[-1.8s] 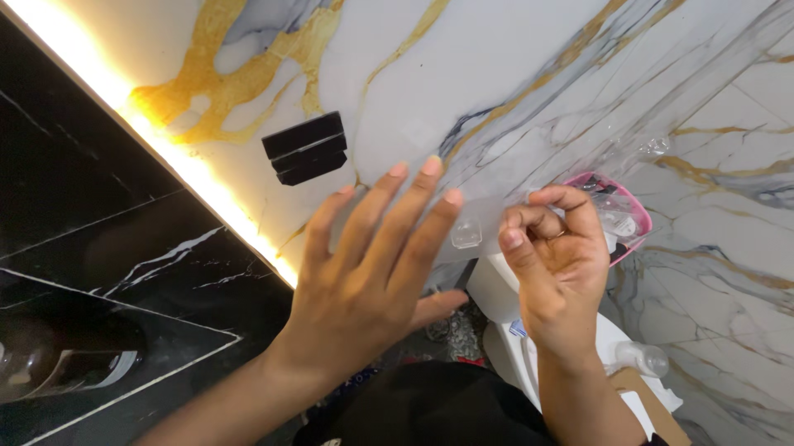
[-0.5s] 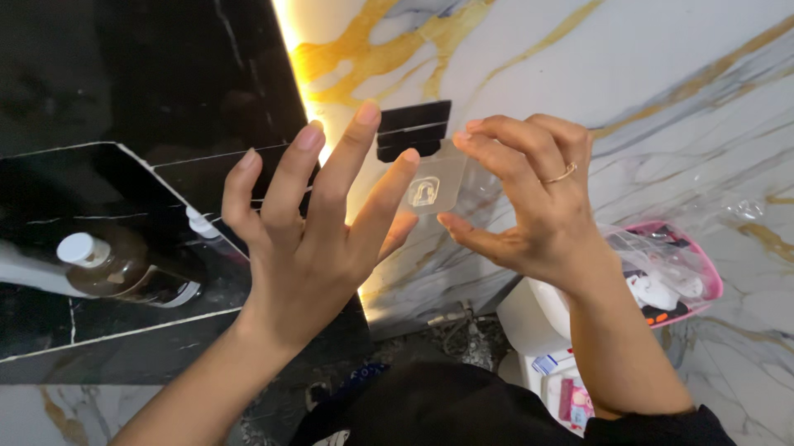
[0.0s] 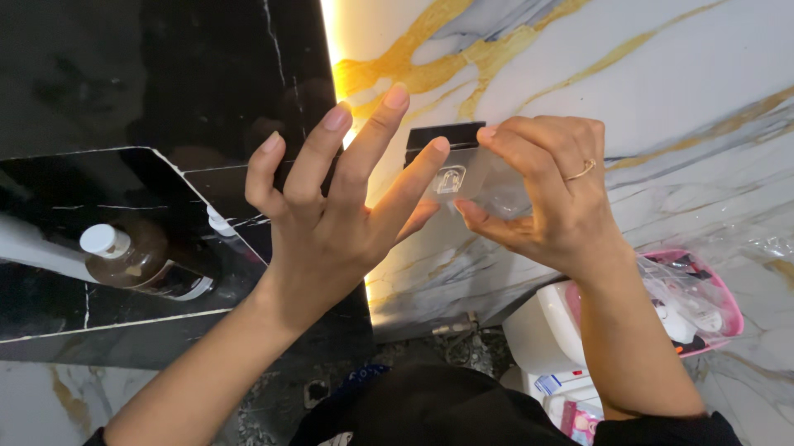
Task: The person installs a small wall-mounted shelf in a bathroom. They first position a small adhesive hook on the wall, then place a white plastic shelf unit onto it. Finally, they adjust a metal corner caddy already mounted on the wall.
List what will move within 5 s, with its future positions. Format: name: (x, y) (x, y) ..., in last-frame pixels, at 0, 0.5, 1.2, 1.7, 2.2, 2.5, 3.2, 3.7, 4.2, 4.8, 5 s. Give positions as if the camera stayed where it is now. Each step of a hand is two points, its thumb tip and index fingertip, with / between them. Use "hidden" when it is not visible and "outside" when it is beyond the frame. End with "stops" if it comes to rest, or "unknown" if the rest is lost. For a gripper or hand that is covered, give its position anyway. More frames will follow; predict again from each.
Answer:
clear adhesive hook: (449, 180) (451, 165) (448, 171) (450, 167) (448, 168) (449, 169) (448, 169) (447, 166) (445, 162) stops
transparent backing film: (502, 196) (509, 178) stops
left hand: (424, 205)/(424, 146) (426, 190)/(411, 131) (411, 188)/(399, 141) (411, 188)/(401, 140) (401, 193)/(399, 145) (403, 192)/(399, 148) (405, 193)/(399, 144) (403, 190)/(399, 139) (413, 173)/(401, 135) (413, 180)/(411, 131) (416, 180)/(419, 142)
right hand: (461, 195)/(492, 141) (463, 175)/(490, 128) (461, 183)/(489, 133) (466, 181)/(498, 128) (467, 183)/(493, 135) (467, 185)/(491, 135) (469, 181)/(492, 137) (469, 174)/(492, 134) (469, 168)/(490, 130) stops

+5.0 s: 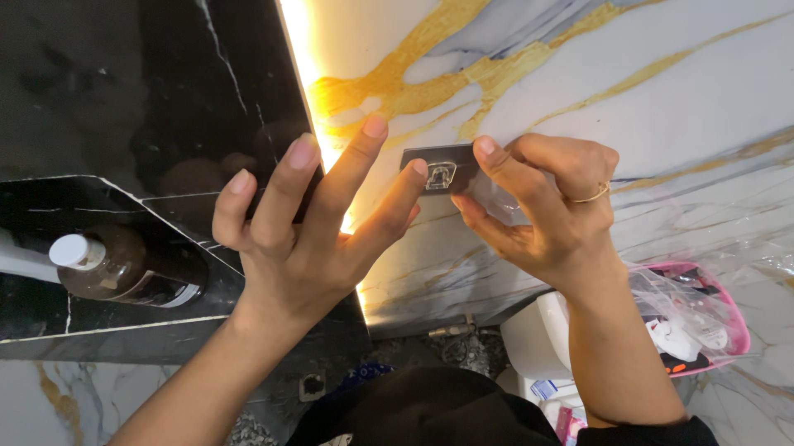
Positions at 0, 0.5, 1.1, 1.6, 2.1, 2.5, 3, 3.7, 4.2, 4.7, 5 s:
clear adhesive hook: (439, 176) (443, 177) (442, 182) (444, 187) (457, 193) (457, 195) (450, 188) (452, 179) (456, 174) (449, 178) (450, 171)
transparent backing film: (501, 202) (502, 202) (502, 206) (527, 200) (533, 199) (541, 195) (540, 191) (539, 184) hidden hidden hidden
left hand: (403, 197)/(408, 156) (382, 196)/(402, 164) (392, 191)/(405, 161) (400, 196)/(409, 171) (396, 229)/(426, 193) (387, 239)/(417, 200) (395, 234)/(410, 191) (388, 223)/(419, 189) (402, 243)/(420, 199) (410, 236)/(422, 203) (404, 250)/(410, 208)
right hand: (465, 184)/(486, 149) (466, 184)/(490, 149) (461, 188)/(485, 149) (464, 188)/(551, 133) (455, 184)/(586, 140) (472, 188)/(603, 139) (467, 172)/(616, 116) (464, 171)/(617, 123) (477, 161)/(633, 99) (451, 162)/(599, 74) (449, 146)/(589, 84)

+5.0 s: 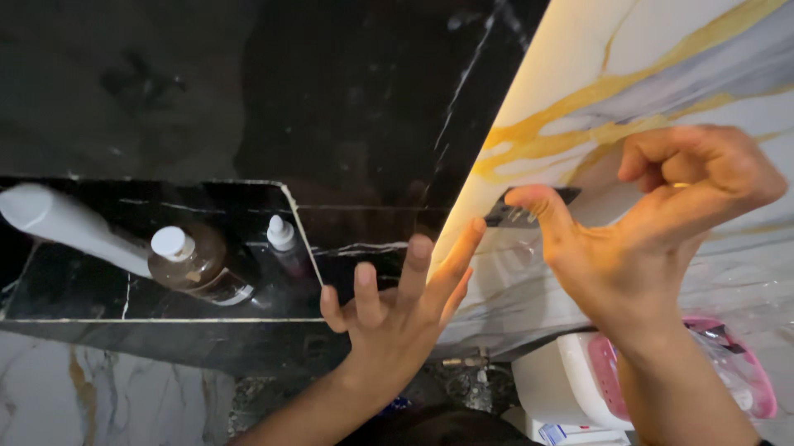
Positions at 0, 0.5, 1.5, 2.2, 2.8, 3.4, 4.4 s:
clear adhesive hook: (519, 213) (533, 209) (527, 227) (522, 219) (514, 218) (515, 223) hidden
left hand: (447, 278)/(465, 240) (456, 283)/(469, 236) (455, 273)/(481, 236) (443, 242)/(486, 219) (465, 247)/(468, 222) (508, 243)/(503, 203) (467, 277)/(412, 226)
right hand: (516, 190)/(668, 156) (502, 204)/(628, 198) (505, 225)/(575, 259) (493, 212)/(585, 238) (489, 212)/(569, 227) (518, 210)/(614, 232) (585, 320)/(528, 290)

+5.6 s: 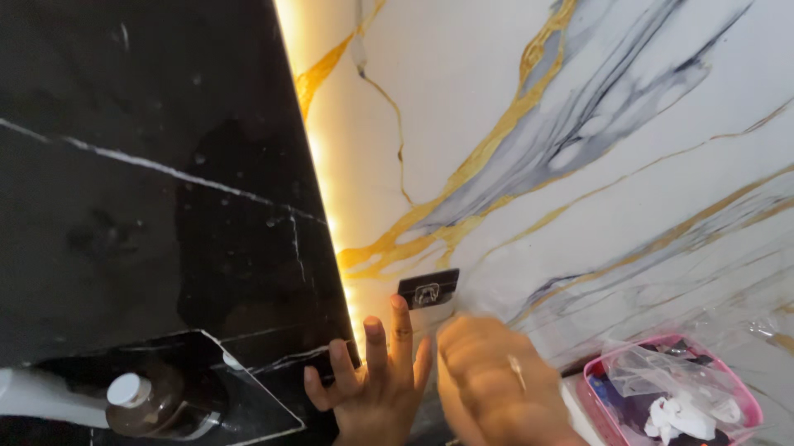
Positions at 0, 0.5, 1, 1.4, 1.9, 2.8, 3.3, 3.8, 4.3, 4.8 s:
left hand: (429, 334)/(398, 300) (441, 335)/(397, 299) (439, 336)/(398, 300) (440, 341)/(384, 304) (438, 354)/(396, 312) (420, 350)/(406, 311) (434, 352)/(415, 312) (442, 333)/(426, 301) (434, 340)/(417, 305) (430, 341)/(421, 299)
right hand: (429, 335)/(438, 344) (504, 329)/(474, 333) (526, 321)/(483, 327) (524, 344)/(467, 337) (545, 333)/(493, 328) (421, 307)/(521, 253) (432, 300)/(527, 247) (459, 282)/(530, 287) (456, 279)/(553, 276) (444, 280)/(556, 261)

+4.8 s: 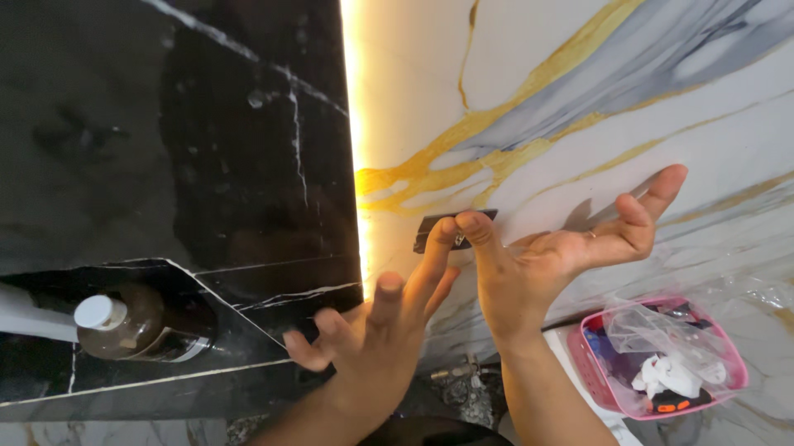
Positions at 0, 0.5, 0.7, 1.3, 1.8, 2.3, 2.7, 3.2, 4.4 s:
left hand: (439, 285)/(437, 240) (426, 296)/(407, 253) (431, 299)/(409, 256) (440, 294)/(418, 255) (454, 296)/(431, 243) (426, 297)/(408, 248) (443, 297)/(423, 255) (437, 346)/(423, 303) (397, 391)/(386, 359)
right hand: (467, 220)/(605, 210) (473, 229)/(582, 227) (472, 228)/(588, 227) (468, 232)/(572, 235) (466, 223)/(595, 218) (474, 229)/(594, 225) (459, 240)/(571, 228) (487, 200)/(604, 209) (446, 279)/(491, 239)

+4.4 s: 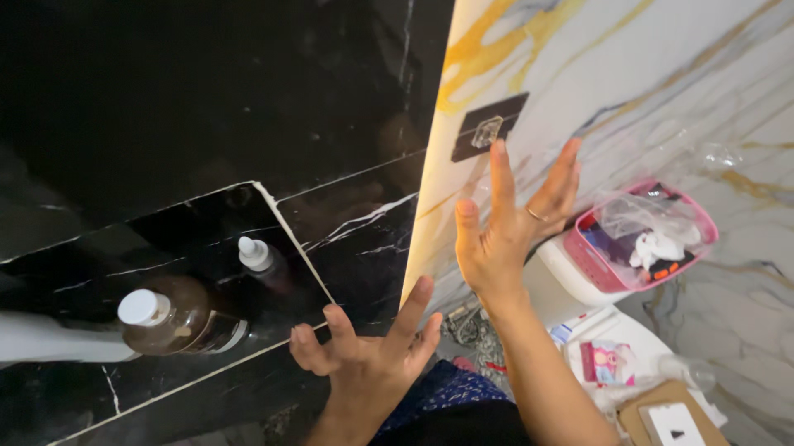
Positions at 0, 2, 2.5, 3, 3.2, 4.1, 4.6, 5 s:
right hand: (462, 195)/(496, 146) (631, 259)/(706, 243) (695, 291)/(737, 282) (597, 259)/(603, 239) (589, 228)/(597, 203) (461, 130)/(604, 81) (459, 166)/(573, 94) (545, 202)/(594, 169)

